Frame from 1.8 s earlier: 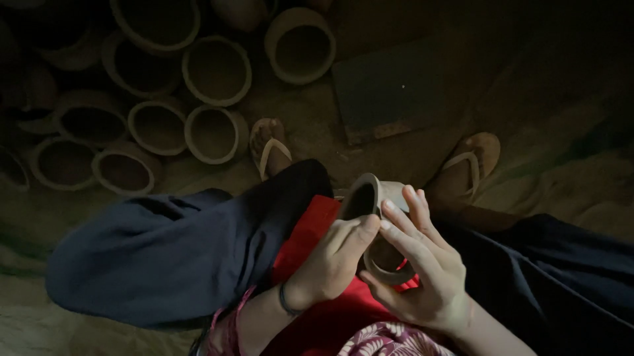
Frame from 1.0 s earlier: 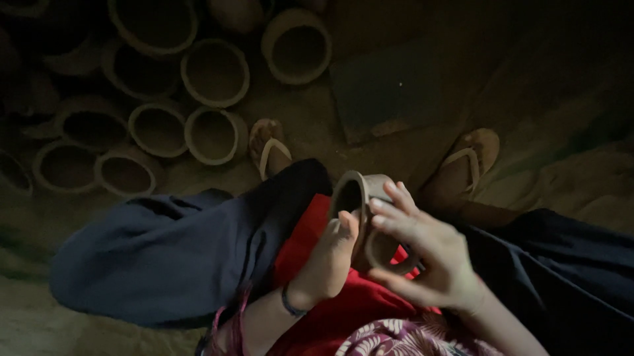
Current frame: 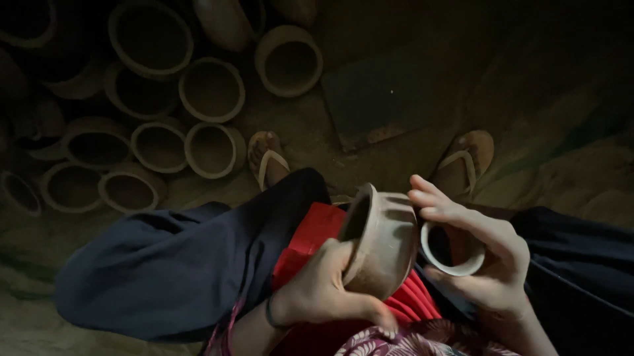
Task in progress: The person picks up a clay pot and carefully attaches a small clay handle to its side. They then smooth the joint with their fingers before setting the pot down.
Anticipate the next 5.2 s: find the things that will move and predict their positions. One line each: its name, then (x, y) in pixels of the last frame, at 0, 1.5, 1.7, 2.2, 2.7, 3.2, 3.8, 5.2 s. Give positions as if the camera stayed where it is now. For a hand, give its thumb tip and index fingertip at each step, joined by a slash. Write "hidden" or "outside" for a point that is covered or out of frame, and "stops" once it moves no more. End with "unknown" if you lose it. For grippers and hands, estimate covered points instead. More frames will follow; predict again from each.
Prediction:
small grey clay pot: (378, 240) (377, 228) (375, 228) (378, 226) (375, 227) (394, 251) (365, 225) (371, 223)
ring-shaped scraping tool: (453, 248) (398, 274) (396, 266) (402, 235) (408, 210) (412, 189) (369, 275) (385, 266)
left hand: (391, 311)/(393, 270) (408, 305)/(403, 259) (405, 300)/(396, 248) (354, 245)/(398, 229) (323, 229)/(384, 226) (397, 320)/(389, 298) (324, 216)/(374, 214) (339, 246)/(397, 223)
right hand: (415, 276)/(414, 219) (382, 319)/(396, 229) (367, 297)/(383, 225) (385, 305)/(413, 235) (405, 222)/(407, 182) (433, 183)/(395, 179) (364, 272)/(371, 230) (373, 273)/(376, 225)

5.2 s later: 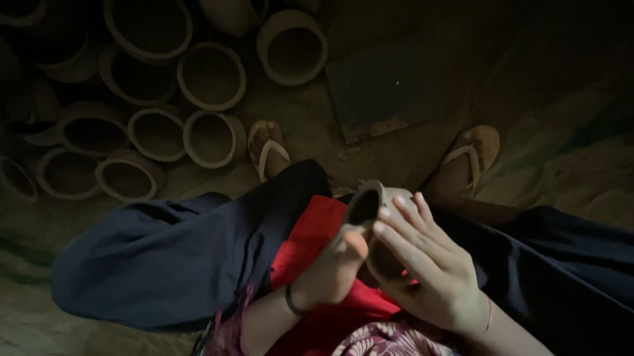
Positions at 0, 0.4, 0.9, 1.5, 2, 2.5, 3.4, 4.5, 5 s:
small grey clay pot: (378, 220) (401, 242) (389, 230) (386, 232) (387, 236) (388, 250) (407, 258) (378, 218) (398, 244)
ring-shaped scraping tool: (392, 263) (418, 191) (399, 270) (404, 268) (409, 267) (446, 258) (408, 188) (394, 266) (376, 258)
left hand: (346, 242)/(404, 220) (403, 286)/(395, 280) (369, 244)/(381, 266) (378, 244)/(376, 271) (369, 240)/(388, 258) (368, 241)/(371, 276) (399, 329)/(357, 298) (356, 227)/(382, 250) (391, 305)/(356, 285)
right hand: (381, 270)/(383, 222) (437, 185)/(413, 171) (370, 272)/(394, 223) (382, 272)/(391, 224) (386, 274)/(400, 221) (422, 283)/(412, 231) (430, 193)/(416, 167) (378, 268)/(378, 224) (402, 190)/(383, 187)

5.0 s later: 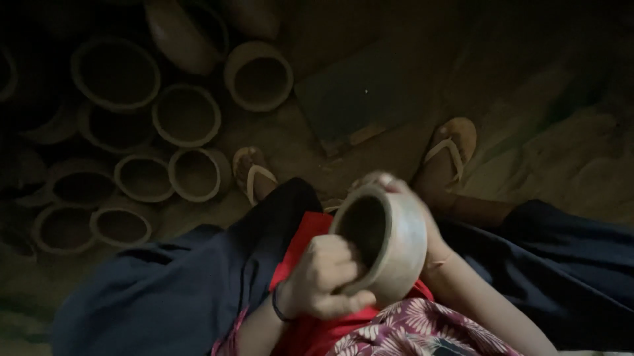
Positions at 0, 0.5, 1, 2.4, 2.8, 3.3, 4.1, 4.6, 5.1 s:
small grey clay pot: (380, 244) (349, 205) (343, 181) (334, 140) (345, 129) (332, 135) (331, 148) (338, 132) (334, 129)
ring-shaped scraping tool: (360, 261) (347, 256) hidden hidden hidden hidden hidden hidden hidden
left hand: (376, 306)/(343, 290) (301, 180)/(353, 184) (376, 215)/(362, 207) (349, 157)/(353, 145) (352, 156)/(351, 157) (326, 163)/(333, 150) (361, 163)/(363, 161) (353, 158)/(363, 149) (334, 159)/(339, 158)
right hand: (380, 190)/(362, 189) (348, 252)/(346, 220) (390, 113)/(380, 112) (292, 116)/(289, 114) (337, 121)/(331, 106) (394, 127)/(386, 122) (325, 102)/(320, 93) (340, 123)/(333, 101) (394, 138)/(387, 137)

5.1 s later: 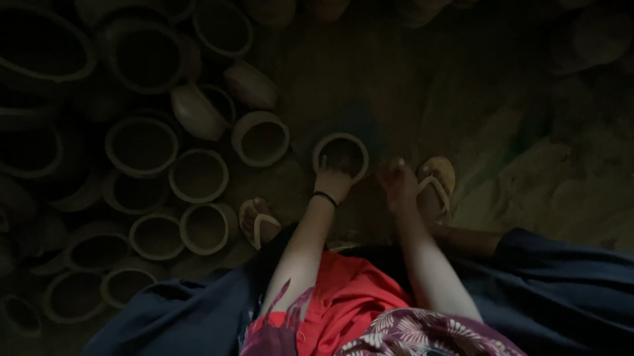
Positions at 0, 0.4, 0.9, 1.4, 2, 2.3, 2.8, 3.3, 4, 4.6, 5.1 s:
small grey clay pot: (341, 159) (347, 165) (346, 170) (345, 176) (347, 176) (351, 165) (350, 164) (355, 162) (344, 163) (358, 140) (410, 144)
left hand: (344, 186)/(347, 185) (370, 182)/(368, 188) (373, 188)/(373, 184) (368, 188)/(368, 186) (374, 177)/(373, 169) (369, 186)/(367, 180) (370, 185)/(373, 184) (371, 184)/(370, 188) (322, 147)/(317, 130) (355, 161)/(355, 157) (374, 158)/(384, 165)
right hand: (395, 162)/(388, 162) (375, 136)/(366, 132) (320, 146)/(319, 148) (322, 184)/(324, 176) (321, 178)/(321, 169) (323, 156)/(322, 155) (321, 167)/(322, 164) (359, 151)/(354, 134) (319, 145)/(317, 126) (378, 175)/(389, 156) (396, 185)/(390, 151)

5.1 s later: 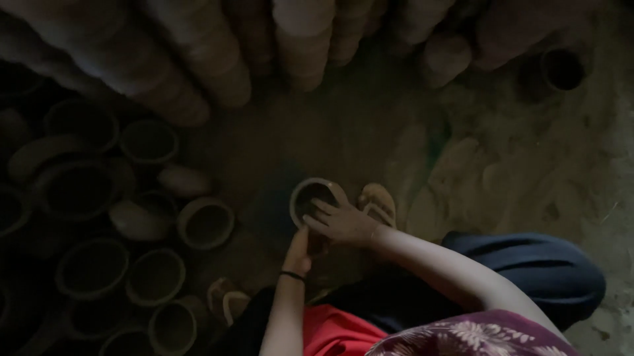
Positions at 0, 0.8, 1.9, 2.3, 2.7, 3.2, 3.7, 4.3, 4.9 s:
small grey clay pot: (317, 203) (461, 67) (449, 31) (458, 35) hidden hidden hidden hidden hidden
ring-shaped scraping tool: hidden hidden hidden hidden hidden hidden (318, 224) (291, 308) (306, 315)
rounded pale clay pot: (205, 222) (205, 222) (205, 222) (205, 222) (205, 222) (205, 222) (243, 259) (258, 297) (295, 287)
left hand: (307, 216)/(320, 217) (290, 277)/(293, 281) (295, 278)/(295, 284) (295, 269)/(300, 280) (274, 231)/(292, 225) (227, 247)/(215, 228) (245, 255)/(244, 253) (235, 287)/(254, 270) (304, 323)/(298, 315)
right hand: (324, 238)/(304, 213) (471, 87)/(469, 75) (404, 68)/(411, 70) (357, 116)/(370, 103) (279, 265)/(278, 251) (311, 246)/(321, 237) (312, 228)/(314, 219) (275, 316)/(267, 293) (303, 239)/(289, 233)

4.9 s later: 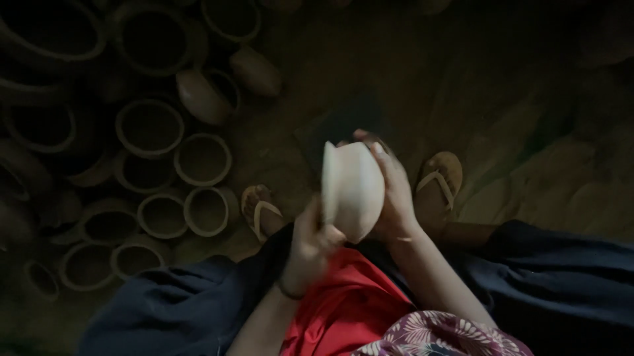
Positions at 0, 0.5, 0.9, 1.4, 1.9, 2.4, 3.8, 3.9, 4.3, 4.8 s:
ring-shaped scraping tool: (362, 221) (392, 230) (412, 219) (397, 179) (387, 151) (398, 144) (403, 204) (398, 214) (398, 219) (341, 142)
rounded pale clay pot: (353, 192) (336, 198) (337, 184) (348, 169) (349, 195) (375, 157) (343, 150) (347, 161) (347, 206) (353, 181)
left hand: (341, 235)/(333, 228) (274, 201)/(329, 183) (287, 214)/(349, 185) (377, 259)/(394, 217) (367, 246)/(379, 216) (335, 266)/(343, 189) (328, 246)/(354, 162) (330, 253)/(352, 173) (366, 280)/(380, 227) (370, 251)/(382, 214)
right hand: (369, 151)/(352, 142) (376, 257)/(372, 205) (415, 257)/(380, 210) (423, 215)/(386, 169) (405, 130)/(363, 122) (440, 133)/(375, 124) (415, 211)/(369, 138) (403, 240)/(367, 163) (415, 250)/(369, 192) (357, 147)/(327, 145)

